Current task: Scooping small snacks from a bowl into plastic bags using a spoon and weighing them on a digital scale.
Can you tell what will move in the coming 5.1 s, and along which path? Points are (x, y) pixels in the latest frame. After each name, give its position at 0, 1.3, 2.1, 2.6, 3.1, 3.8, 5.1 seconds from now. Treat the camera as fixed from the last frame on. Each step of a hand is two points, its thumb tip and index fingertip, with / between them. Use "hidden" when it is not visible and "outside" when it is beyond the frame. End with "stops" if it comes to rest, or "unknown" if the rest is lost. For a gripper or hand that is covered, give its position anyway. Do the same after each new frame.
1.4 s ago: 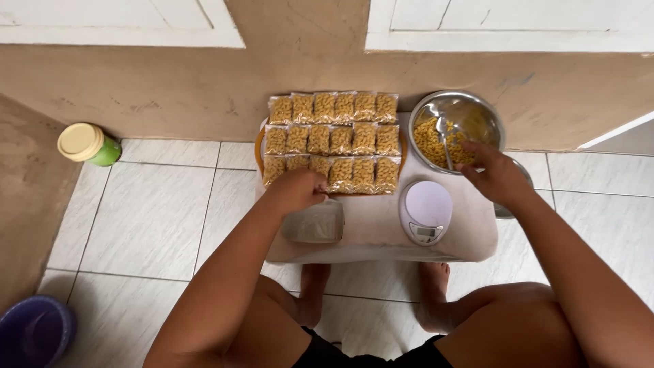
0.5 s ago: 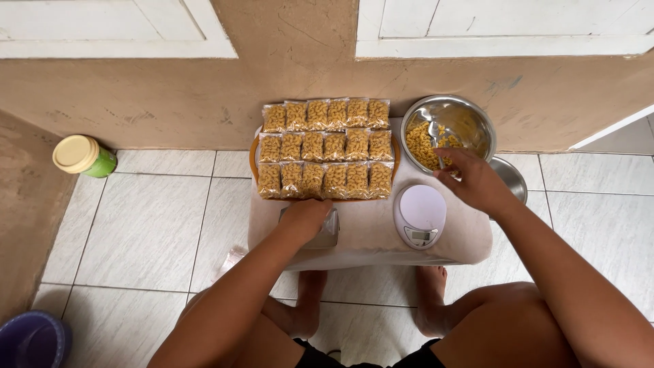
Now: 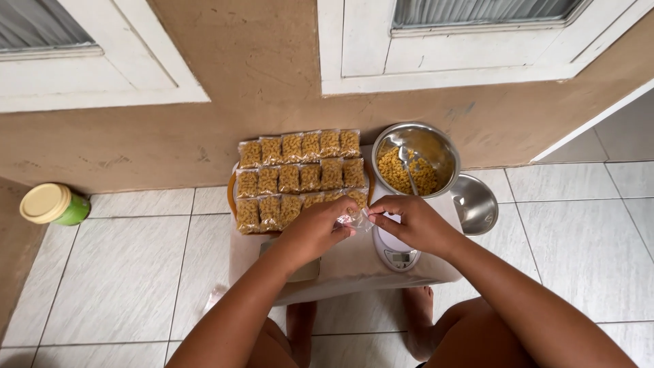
small clear zip bag: (357, 220) (393, 198) (385, 198) (386, 194) (400, 172) (380, 219) (369, 211)
left hand: (347, 230)/(357, 208) (399, 194)/(397, 201) (394, 201)/(387, 205) (389, 197)/(384, 202) (389, 199)/(379, 206) (395, 244)/(391, 192) (392, 231)/(384, 199)
right hand: (374, 219)/(365, 217) (393, 210)/(395, 200) (389, 210)/(380, 204) (393, 197)/(387, 193) (399, 191)/(398, 199) (395, 205)/(394, 212) (392, 225)/(372, 214)

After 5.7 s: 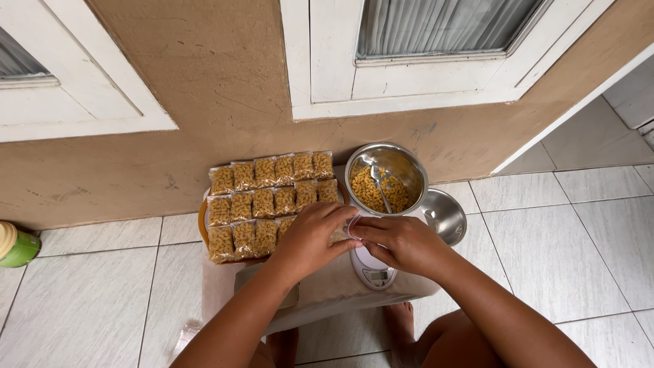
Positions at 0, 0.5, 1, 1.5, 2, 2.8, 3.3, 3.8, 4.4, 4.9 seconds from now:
small clear zip bag: (345, 229) (326, 210) (328, 194) stops
metal spoon: (380, 188) (380, 188) (379, 183) (394, 173) (390, 178) (392, 177) (385, 163) (363, 159) (390, 178) (387, 181)
left hand: (356, 242)/(359, 211) (339, 222)/(334, 190) (343, 207)/(334, 175) (341, 205)/(332, 175) (344, 206)/(335, 176) (341, 205)/(330, 177) stops
right hand: (368, 240)/(347, 234) (396, 195)/(388, 178) (383, 207)/(390, 198) (412, 186)/(411, 179) (408, 185)/(401, 179) (410, 179)/(407, 179) (401, 164)/(405, 160) (395, 163)/(396, 158) (410, 184)/(408, 183) (404, 180)/(404, 182)

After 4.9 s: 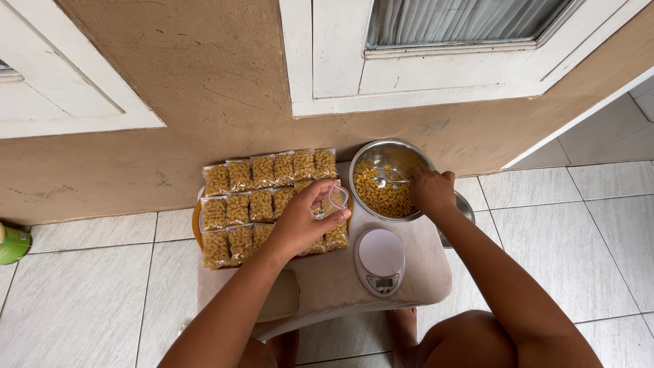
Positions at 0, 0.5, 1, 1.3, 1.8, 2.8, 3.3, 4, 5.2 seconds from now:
metal spoon: (396, 182) (395, 183) (398, 169) (384, 166) (386, 154) (392, 181) (396, 169) (372, 168) (394, 180)
right hand: (414, 180)/(413, 181) (413, 180)/(412, 182) (418, 169)/(421, 167) (410, 166)/(412, 162) (415, 157)/(418, 155) (410, 181)/(411, 181) (415, 169)/(418, 167) (404, 166)/(407, 163) (411, 180)/(408, 180)

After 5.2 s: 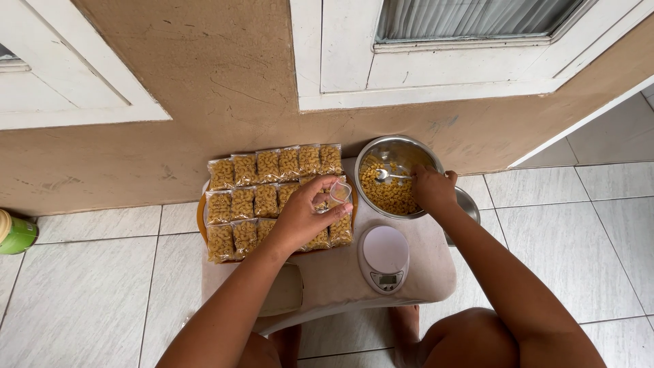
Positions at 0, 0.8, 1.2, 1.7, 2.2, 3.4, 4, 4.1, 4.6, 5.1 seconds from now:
small clear zip bag: (334, 196) (333, 196) (334, 192) (336, 186) (344, 191) (336, 207) (332, 209) (332, 210) (337, 215) (345, 211)
metal spoon: (400, 177) (407, 168) (388, 162) (403, 149) (435, 182) (408, 188) (401, 188) (401, 188) (411, 186) (418, 171)
left hand: (348, 210)/(338, 182) (347, 207)/(338, 180) (349, 202)/(338, 178) (354, 198)/(341, 172) (366, 202)/(347, 174) (355, 221)/(336, 192) (353, 221)/(335, 194) (354, 220)/(336, 194) (356, 227)/(339, 199) (360, 219)/(347, 196)
right hand: (417, 177)/(414, 177) (421, 169)/(422, 168) (414, 165)/(417, 161) (435, 164)/(433, 154) (476, 178)/(462, 177) (430, 183)/(422, 184) (427, 181)/(419, 182) (428, 180)/(420, 182) (439, 180)/(431, 182) (458, 162)/(444, 165)

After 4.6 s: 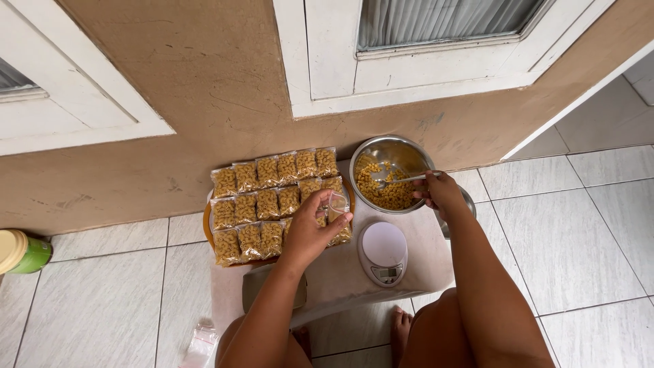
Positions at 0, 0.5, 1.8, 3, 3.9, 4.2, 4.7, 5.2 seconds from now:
small clear zip bag: (332, 208) (340, 204) (333, 202) (322, 197) (330, 202) stops
metal spoon: (404, 180) (407, 164) (395, 177) (399, 172) (388, 164) (397, 168) (393, 176) (393, 174)
left hand: (351, 217)/(334, 194) (354, 210)/(342, 190) (346, 212)/(334, 192) (339, 204)/(327, 184) (346, 210)/(332, 189) stops
right hand: (430, 172)/(423, 175) (443, 153)/(430, 156) (416, 167)/(407, 171) (427, 162)/(418, 167) (427, 160)/(411, 161) (415, 161)/(408, 164) (415, 168)/(408, 170) (416, 167)/(407, 169)

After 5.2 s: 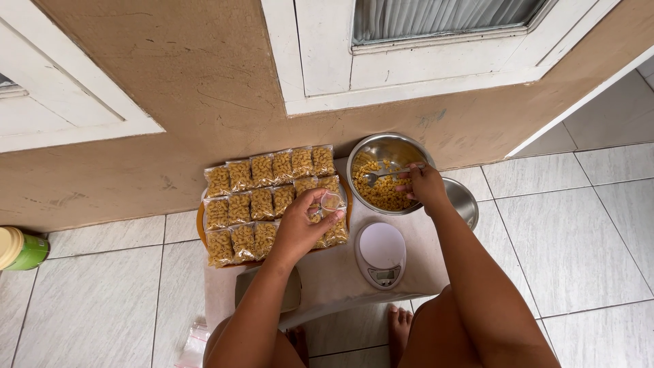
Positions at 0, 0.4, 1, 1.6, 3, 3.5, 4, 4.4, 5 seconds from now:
metal spoon: (391, 174) (386, 175) (390, 173) (375, 178) (391, 179) (395, 172) (373, 176) (391, 168) (390, 174)

